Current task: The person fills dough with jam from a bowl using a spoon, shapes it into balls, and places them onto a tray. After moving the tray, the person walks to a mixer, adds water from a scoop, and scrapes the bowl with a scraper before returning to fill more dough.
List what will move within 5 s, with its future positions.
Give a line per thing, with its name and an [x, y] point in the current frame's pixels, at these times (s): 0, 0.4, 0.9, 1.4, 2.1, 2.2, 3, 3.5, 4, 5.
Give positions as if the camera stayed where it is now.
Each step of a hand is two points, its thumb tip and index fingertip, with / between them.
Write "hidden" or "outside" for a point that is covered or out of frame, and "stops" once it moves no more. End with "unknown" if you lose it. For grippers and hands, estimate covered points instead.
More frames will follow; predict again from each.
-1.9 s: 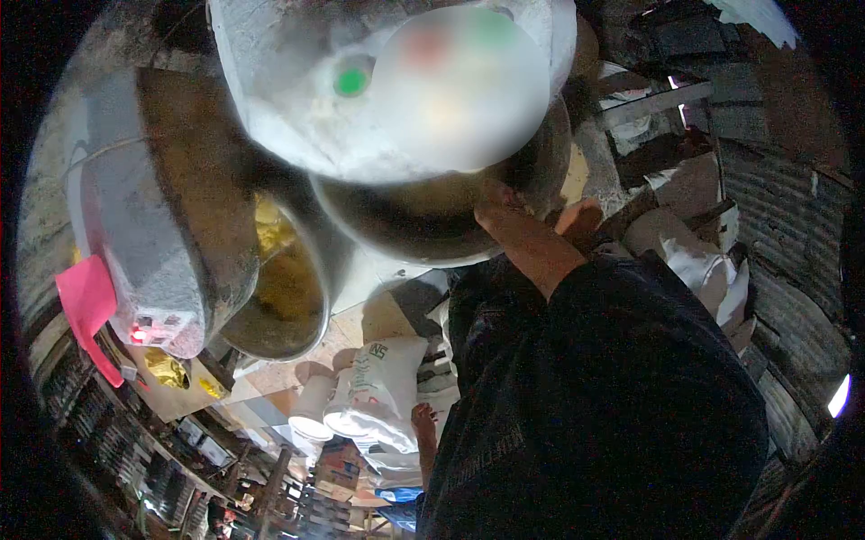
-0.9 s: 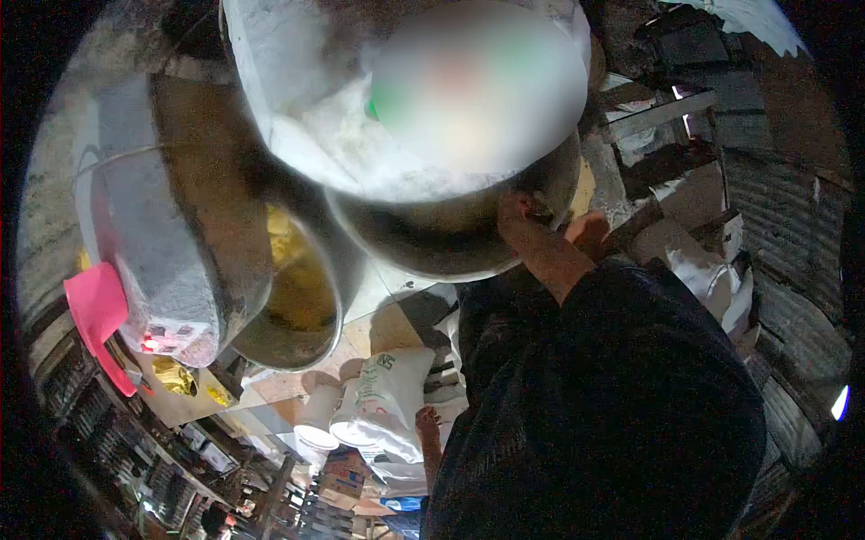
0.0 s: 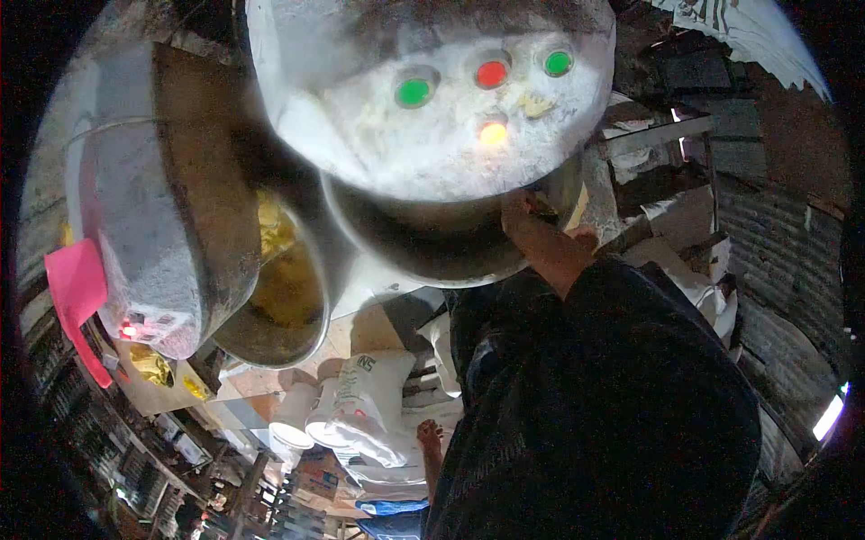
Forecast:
red-handled metal dough scraper: [541, 207] hidden hidden hidden [423, 217] [433, 207] [435, 168] [470, 183] [468, 187] [429, 336]
left hand: [426, 416]/[427, 414] [425, 416]/[420, 413] [440, 418]/[428, 417] [451, 418]/[436, 412] [428, 411]/[427, 406] [429, 418]/[424, 413] [455, 426]/[452, 426] [456, 419]/[456, 416] [457, 426]/[458, 421] [442, 318]/[454, 303]
right hand: [530, 194]/[521, 194] [528, 189]/[518, 189] [530, 175]/[518, 175] [532, 151]/[517, 153] [450, 218]/[431, 206] [455, 211]/[438, 194] [447, 159]/[435, 148] [466, 156]/[473, 140] [471, 155]/[482, 144] [469, 326]/[442, 325]

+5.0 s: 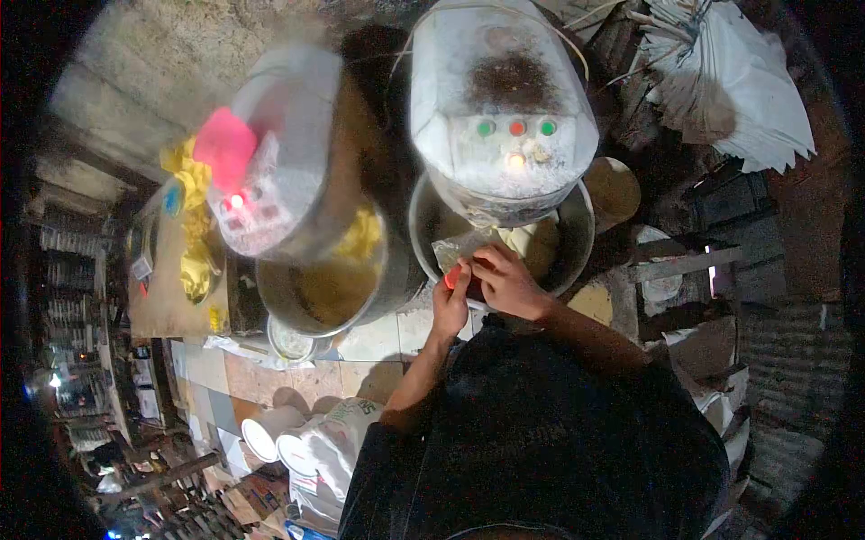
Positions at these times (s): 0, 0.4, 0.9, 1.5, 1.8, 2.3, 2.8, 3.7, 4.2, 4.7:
red-handled metal dough scraper: [456, 256] [460, 268] [429, 307] [407, 275] [481, 99] [491, 84] [493, 93] stops
pink plastic water scoop: [224, 146] [224, 146] [224, 146] [224, 146] [224, 146] [224, 146] [224, 146] [306, 195] [420, 277] [450, 283]
left hand: [465, 267]/[476, 268] [446, 277]/[457, 282] [407, 323]/[414, 321] [375, 295]/[388, 293] [459, 102]/[462, 106] [468, 103]/[447, 88] [329, 383]/[320, 383] [368, 395]/[364, 386] [387, 404]/[387, 402] [389, 397]/[388, 392]
right hand: [481, 277]/[465, 261] [500, 290]/[513, 290] [495, 279]/[501, 278] [505, 271]/[509, 280] [567, 264]/[565, 266] [520, 278]/[519, 269] [242, 154]/[250, 151] [320, 188]/[340, 207] [460, 282]/[461, 285] [485, 284]/[481, 292]

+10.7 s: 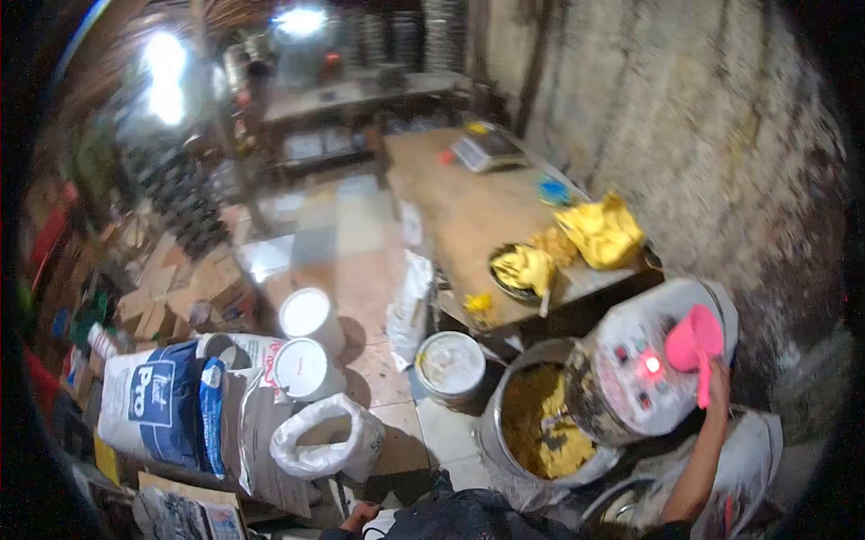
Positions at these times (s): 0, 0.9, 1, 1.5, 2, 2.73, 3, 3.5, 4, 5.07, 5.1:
pink plastic water scoop: [696, 343] [682, 307] [682, 307] hidden hidden hidden hidden hidden hidden hidden hidden
left hand: [381, 499]/[385, 503] [338, 373]/[334, 378] [321, 369]/[317, 374] [293, 349]/[301, 354] [309, 256]/[308, 260] [302, 204]/[303, 207] [297, 189]/[295, 195] [295, 169]/[294, 177] [281, 214]/[285, 216] [200, 225]/[202, 228] [200, 225]/[202, 228]
right hand: [714, 350]/[704, 363] [583, 259]/[587, 254] [543, 228]/[546, 224] [396, 169]/[397, 165] [386, 145]/[389, 145] [353, 120]/[354, 119] [353, 115]/[354, 114] [323, 114]/[324, 114] [234, 97]/[231, 94] [149, 71]/[148, 58] [149, 71]/[148, 58]

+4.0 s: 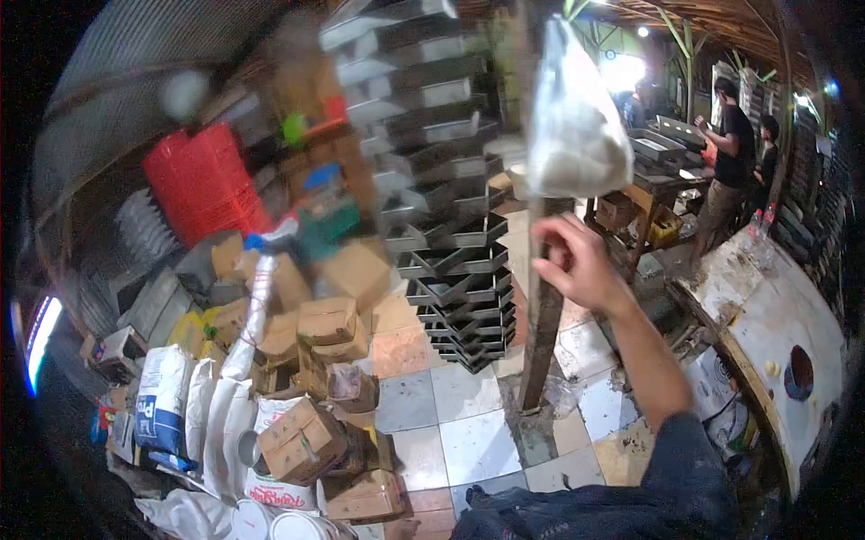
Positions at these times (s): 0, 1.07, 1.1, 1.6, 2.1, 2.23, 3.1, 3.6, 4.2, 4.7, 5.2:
rectangular metal baking tray: [385, 19] [354, 7] [353, 8] hidden hidden hidden hidden hidden hidden hidden hidden
left hand: [414, 516]/[420, 518] [375, 361]/[376, 366] [375, 361]/[376, 366] unknown
right hand: [542, 260]/[540, 231] outside outside unknown

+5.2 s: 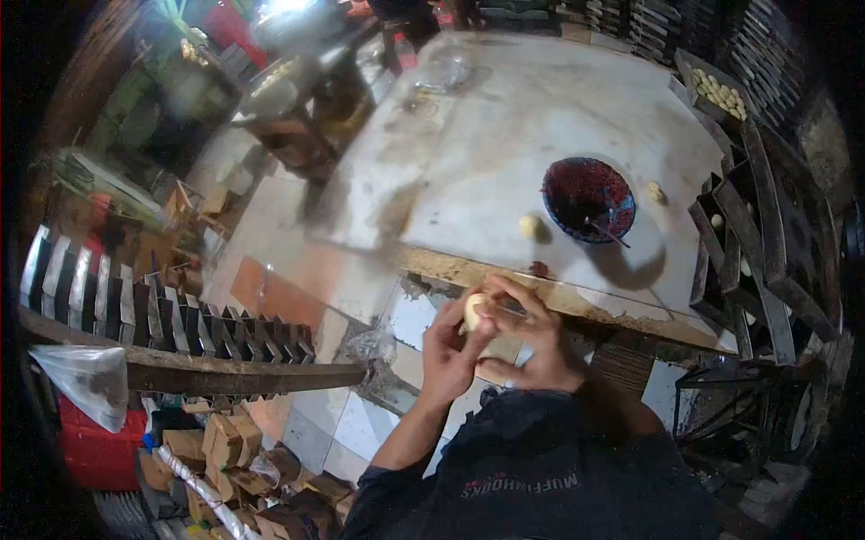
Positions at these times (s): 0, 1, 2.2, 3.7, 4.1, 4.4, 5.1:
pale dough ball: [477, 312] [504, 296] [532, 231] [430, 337] [459, 378] [564, 362] [785, 299]
metal spoon: [607, 234] [594, 217] [589, 218] [595, 240] [595, 240] hidden hidden
left hand: [495, 324]/[477, 284] [494, 253]/[510, 256] [533, 189]/[541, 192] [425, 349]/[405, 321] [412, 392]/[446, 373] [630, 389]/[597, 301] [783, 332]/[789, 308]
right hand: [495, 335]/[498, 293] [584, 222]/[596, 222] [612, 216]/[604, 212] [414, 353]/[420, 318] [465, 385]/[470, 367] [627, 374]/[632, 363] [821, 275]/[810, 266]

